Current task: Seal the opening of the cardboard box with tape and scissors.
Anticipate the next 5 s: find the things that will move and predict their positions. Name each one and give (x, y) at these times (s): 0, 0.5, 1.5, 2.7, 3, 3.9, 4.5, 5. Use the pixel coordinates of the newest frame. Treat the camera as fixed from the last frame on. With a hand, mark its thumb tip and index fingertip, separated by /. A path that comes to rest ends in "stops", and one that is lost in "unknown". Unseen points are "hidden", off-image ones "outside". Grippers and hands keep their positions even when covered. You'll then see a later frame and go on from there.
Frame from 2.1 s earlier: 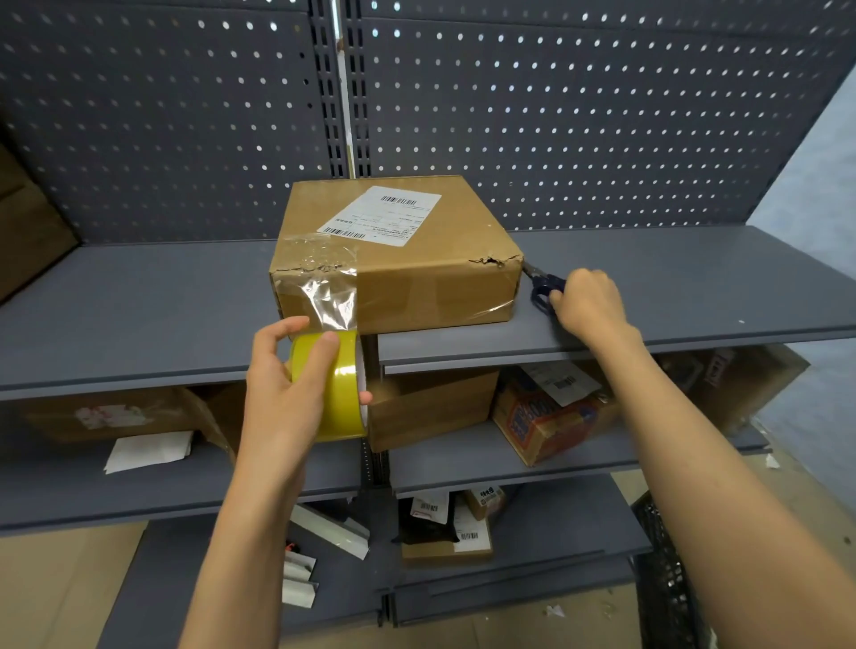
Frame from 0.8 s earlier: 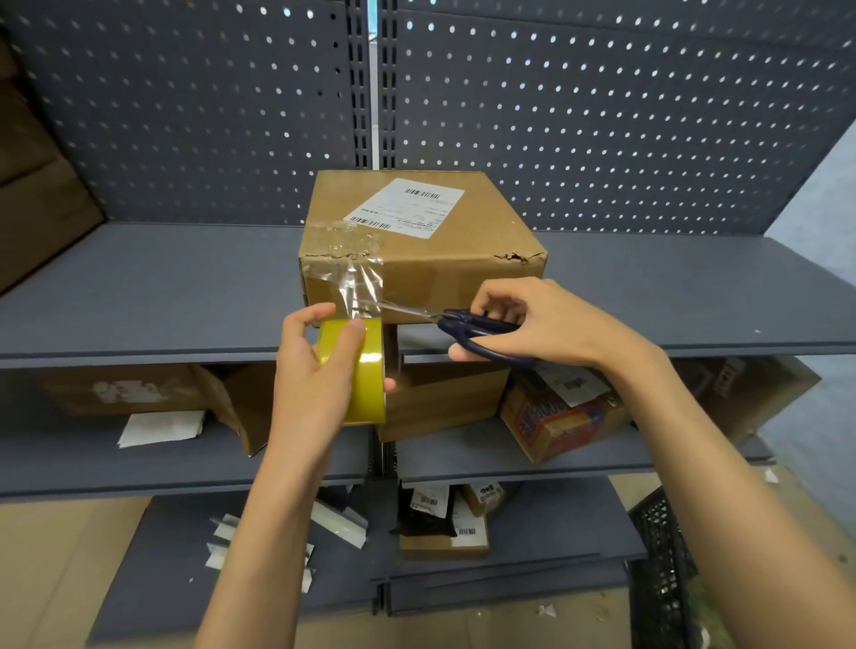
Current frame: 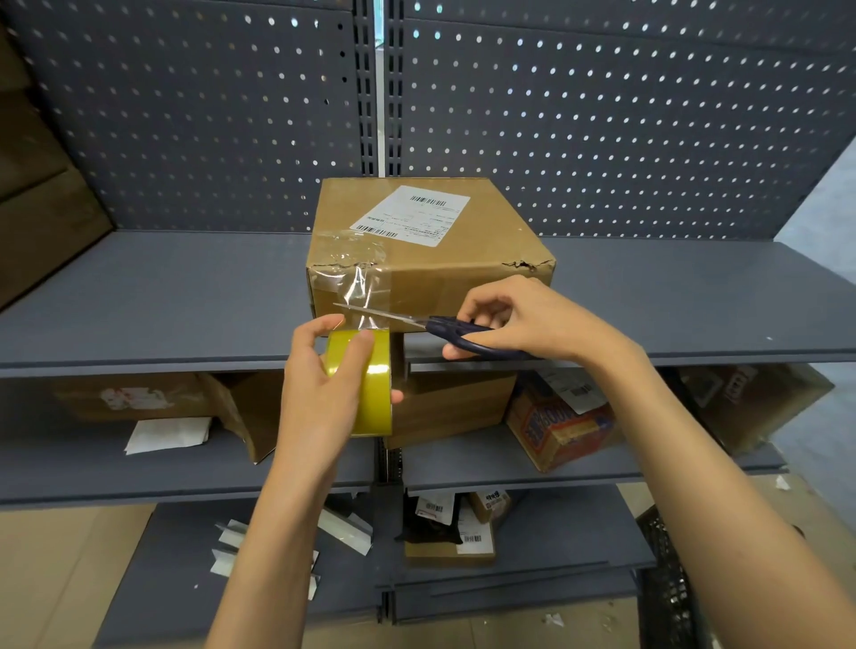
yellow roll of clear packing tape: (360, 383) (354, 390) (392, 382) (213, 247) (206, 267) (191, 278) stops
scissors with dark blue handles: (441, 328) (437, 333) (581, 295) (578, 310) stops
left hand: (366, 325)/(345, 305) (359, 333)/(342, 316) (394, 327)/(371, 302) (240, 260)/(190, 213) (221, 279)/(199, 254) (338, 259)/(353, 231) (361, 269)/(372, 243) (351, 308)/(327, 217)
right hand: (437, 353)/(454, 343) (436, 360)/(454, 346) (587, 302)/(600, 309) (456, 191)/(463, 193) (356, 192)/(367, 197) (349, 249)/(354, 228) (361, 258)/(376, 243) (353, 298)/(369, 231)

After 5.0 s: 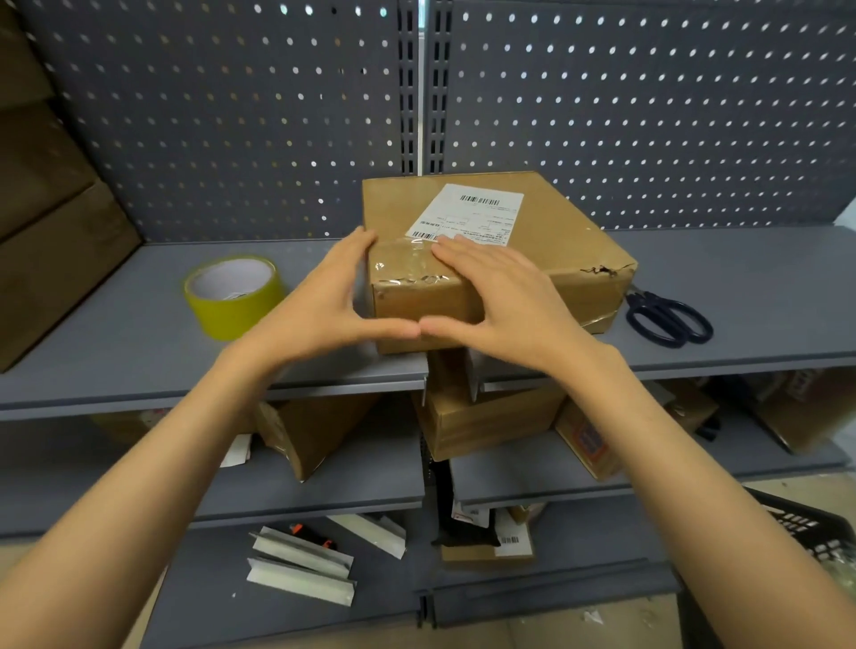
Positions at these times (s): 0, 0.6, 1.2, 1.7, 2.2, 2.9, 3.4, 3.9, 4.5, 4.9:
left hand: (423, 327)/(382, 226) (412, 291)/(383, 232) (424, 286)/(396, 231) (379, 269)/(358, 241) (372, 274)/(359, 241) (593, 287)/(583, 236) (597, 279)/(587, 239) (602, 281)/(585, 245) (620, 262)/(593, 241) (609, 271)/(591, 247)
right hand: (420, 314)/(430, 239) (408, 271)/(420, 236) (427, 274)/(446, 248) (469, 247)/(473, 231) (452, 253)/(459, 244) (591, 278)/(599, 233) (606, 277)/(598, 245) (609, 261)/(604, 241) (608, 276)/(600, 246) (607, 277)/(602, 244)

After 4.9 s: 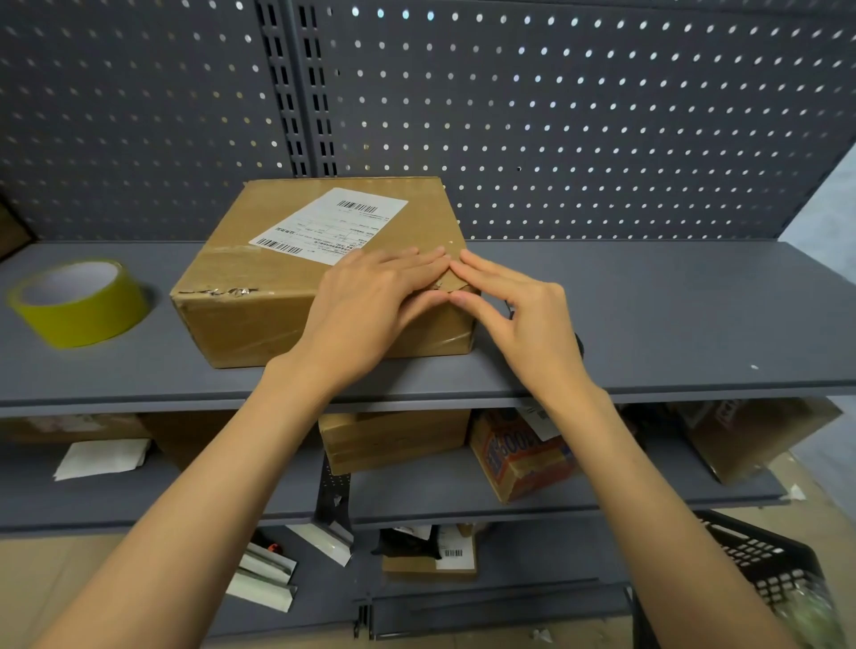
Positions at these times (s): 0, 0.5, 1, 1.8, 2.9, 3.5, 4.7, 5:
yellow roll of clear packing tape: (78, 302) (78, 302) (78, 302) (78, 302) (61, 188) (397, 230) (436, 279) (430, 281)
left hand: (447, 288)/(448, 261) (445, 286)/(447, 267) (444, 296)/(439, 257) (73, 258)/(51, 273) (65, 173)/(54, 191) (415, 201)/(404, 225) (454, 238)/(440, 263) (446, 245)/(429, 269)
right hand: (454, 295)/(454, 258) (458, 291)/(452, 259) (446, 300)/(455, 251) (221, 231)/(247, 227) (222, 195)/(233, 206) (410, 151)/(375, 128) (441, 210)/(430, 207) (443, 221)/(426, 207)

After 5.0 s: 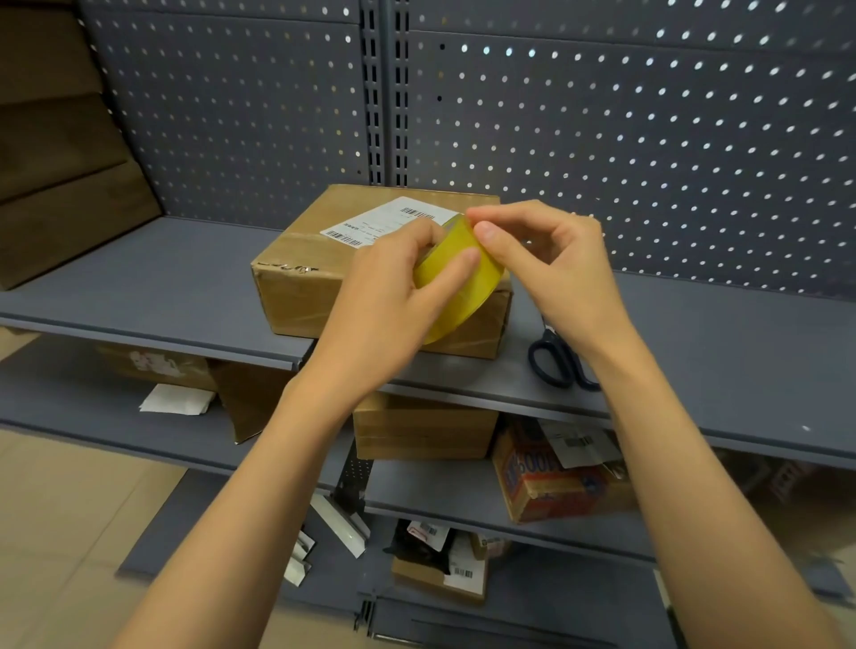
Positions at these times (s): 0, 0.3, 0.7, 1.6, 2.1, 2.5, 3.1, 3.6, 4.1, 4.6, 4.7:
yellow roll of clear packing tape: (457, 278) (453, 287) (419, 303) (429, 310) (441, 331) (467, 340) (469, 340) (444, 353) (462, 363) (450, 374) (450, 366)
left hand: (474, 247)/(459, 269) (473, 259)/(452, 278) (441, 271)/(416, 291) (450, 271)/(420, 298) (466, 292)/(436, 318) (496, 303)/(468, 330) (496, 307)/(487, 314) (481, 311)/(455, 277) (486, 320)/(448, 302) (466, 316)/(449, 301) (465, 307)/(445, 289)
right hand: (478, 228)/(465, 214) (469, 228)/(465, 229) (454, 257)/(451, 275) (457, 268)/(460, 262) (458, 278)/(454, 273) (478, 276)/(474, 286) (488, 281)/(484, 279) (477, 274)/(469, 283) (498, 257)/(495, 270) (460, 211)/(461, 219) (454, 213)/(458, 222)

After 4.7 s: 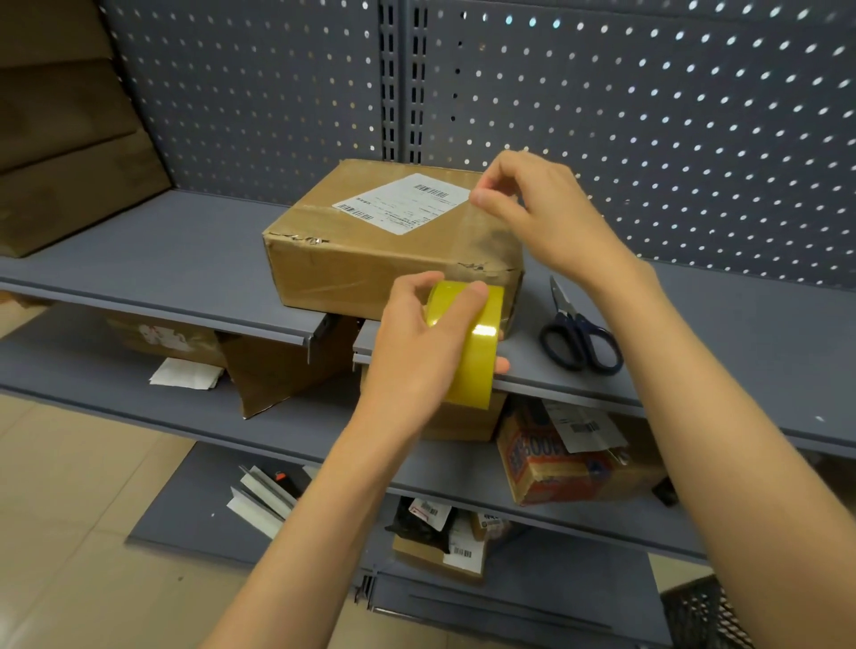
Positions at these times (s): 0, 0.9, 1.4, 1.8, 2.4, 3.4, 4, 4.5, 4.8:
yellow roll of clear packing tape: (464, 344) (468, 331) (464, 339) (458, 339) (447, 364) (446, 374) stops
left hand: (482, 284)/(461, 266) (492, 278)/(460, 249) (489, 289)/(458, 263) (482, 293)/(459, 264) (478, 306)/(455, 287) (473, 313)/(455, 294) (473, 309)/(461, 292) (470, 308)/(454, 293) (469, 310)/(451, 295)
right hand: (472, 188)/(475, 198) (472, 192)/(475, 200) (456, 231)/(462, 203) (465, 243)/(449, 235) (466, 243)/(449, 231) (465, 245)/(451, 231) (466, 246)/(454, 236) (572, 304)/(582, 303) (565, 321)/(598, 317)

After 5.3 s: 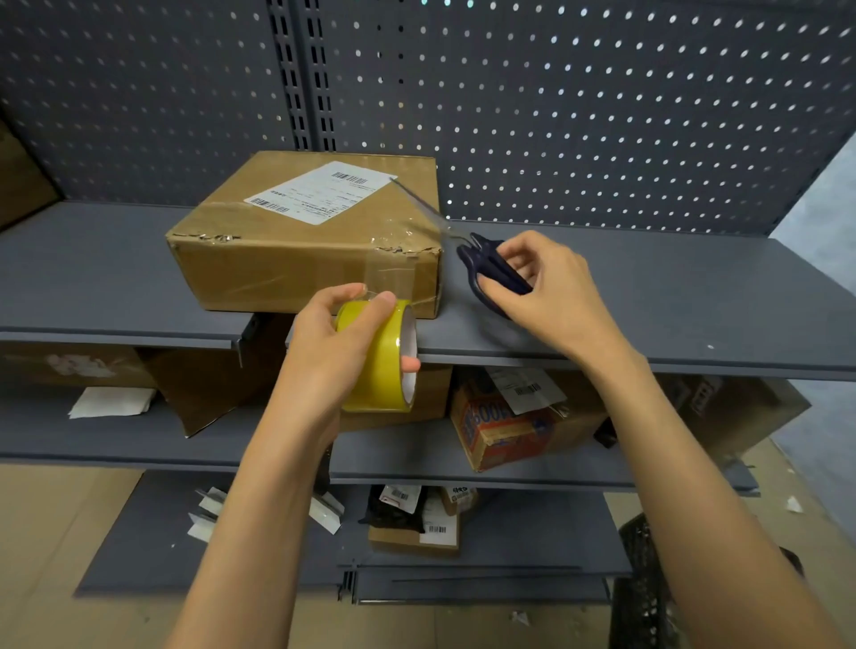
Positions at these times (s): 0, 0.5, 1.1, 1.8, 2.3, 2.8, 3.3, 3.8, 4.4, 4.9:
yellow roll of clear packing tape: (377, 355) (374, 356) (374, 357) (373, 359) (355, 360) (372, 354) (389, 358) (395, 359) (409, 358) (420, 368)
scissors with dark blue handles: (479, 256) (499, 309) (474, 319) (453, 315) (438, 310) (516, 284) (506, 313) stops
left hand: (389, 289)/(371, 276) (388, 291)/(370, 278) (386, 291)/(370, 279) (384, 292)/(370, 281) (362, 291)/(348, 278) (380, 281)/(368, 267) (404, 290)/(392, 274) (419, 300)/(409, 274) (441, 314)/(421, 275) (426, 293)/(411, 287)
right hand: (477, 276)/(492, 260) (486, 340)/(522, 320) (462, 342)/(492, 333) (447, 341)/(473, 336) (433, 341)/(455, 329) (519, 298)/(537, 294) (467, 261)/(456, 250) (415, 285)/(398, 264) (414, 273)/(405, 285) (402, 200)/(402, 209)

